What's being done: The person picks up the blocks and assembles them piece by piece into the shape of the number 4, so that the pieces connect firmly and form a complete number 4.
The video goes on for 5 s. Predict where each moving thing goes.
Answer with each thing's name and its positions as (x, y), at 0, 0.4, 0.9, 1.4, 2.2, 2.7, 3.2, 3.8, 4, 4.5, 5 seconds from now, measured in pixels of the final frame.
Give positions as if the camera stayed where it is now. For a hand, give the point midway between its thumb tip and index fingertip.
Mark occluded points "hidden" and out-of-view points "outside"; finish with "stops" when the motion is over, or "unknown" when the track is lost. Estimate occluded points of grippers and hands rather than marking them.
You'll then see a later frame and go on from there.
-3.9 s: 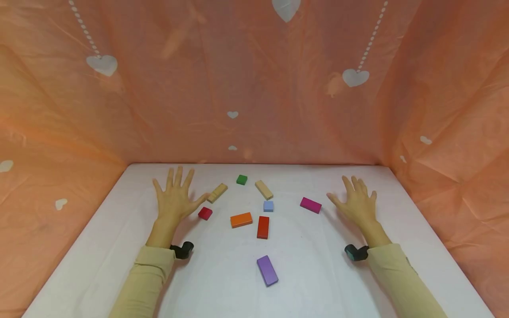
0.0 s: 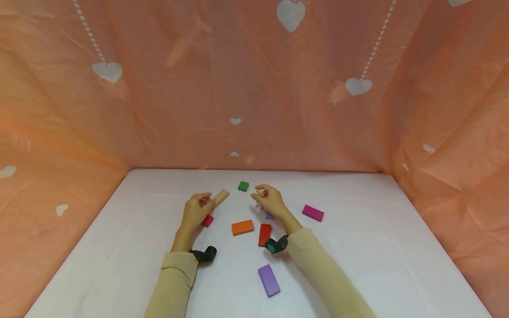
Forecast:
plain wooden rectangular block: (220, 199) (220, 199) (220, 198) (220, 198) (220, 198) (221, 199) (223, 199) (226, 201) (227, 202) (229, 202) (232, 203)
left hand: (209, 199) (210, 199) (211, 201) (210, 201) (209, 201) (211, 202) (214, 203) (217, 205) (218, 205) (221, 206) (225, 207)

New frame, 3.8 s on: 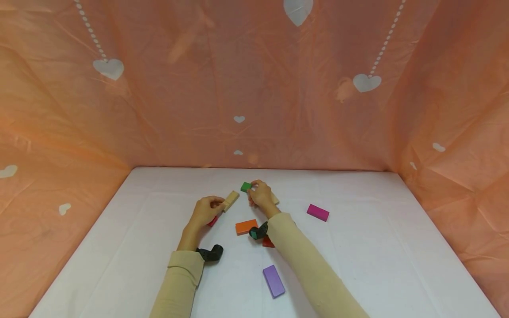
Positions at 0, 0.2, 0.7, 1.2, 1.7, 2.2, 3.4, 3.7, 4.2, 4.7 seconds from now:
plain wooden rectangular block: (230, 201) (231, 201) (233, 202) (236, 202) (237, 203) stops
left hand: (220, 204) (222, 204) (225, 206) (228, 206) (231, 207) (232, 208) stops

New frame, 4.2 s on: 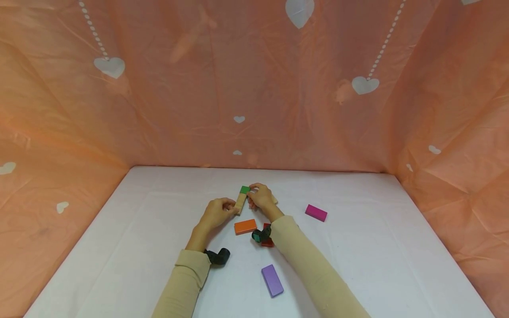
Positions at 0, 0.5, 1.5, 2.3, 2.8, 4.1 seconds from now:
left hand: (233, 208) (234, 208) (222, 206) (210, 211) (207, 213) (203, 219)
right hand: (245, 191) (245, 191) (247, 191) (249, 201) (248, 210) (249, 225)

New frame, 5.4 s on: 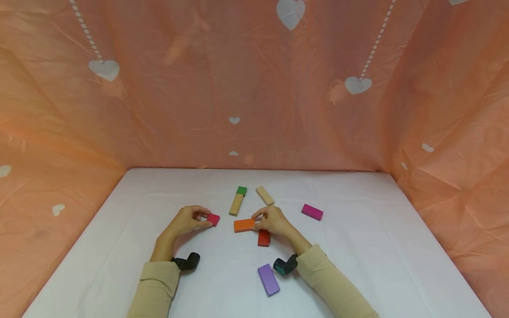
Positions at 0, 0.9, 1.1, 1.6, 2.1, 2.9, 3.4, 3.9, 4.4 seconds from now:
small crimson block: (213, 220) (219, 221) (221, 220) (223, 220) (226, 220) (228, 220) stops
left hand: (207, 220) (214, 221) (215, 221) (218, 221) (221, 220) (223, 220) stops

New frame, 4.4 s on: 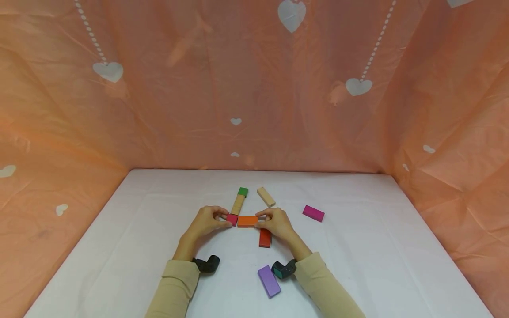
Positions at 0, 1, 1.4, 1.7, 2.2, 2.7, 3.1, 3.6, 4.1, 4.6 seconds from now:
left hand: (226, 220) (228, 218) (234, 220) stops
right hand: (252, 221) (253, 220) (261, 217) (266, 214) (271, 212) (271, 214) (270, 215) (267, 217) (265, 218) (264, 221)

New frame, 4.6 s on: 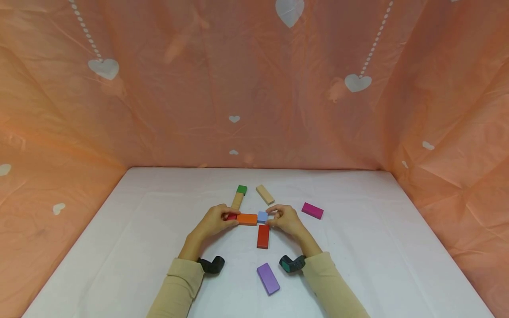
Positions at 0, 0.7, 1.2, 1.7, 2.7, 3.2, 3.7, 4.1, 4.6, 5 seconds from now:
right hand: (263, 219) (263, 221) (262, 221) (264, 218) (299, 205) (311, 204) (313, 208) stops

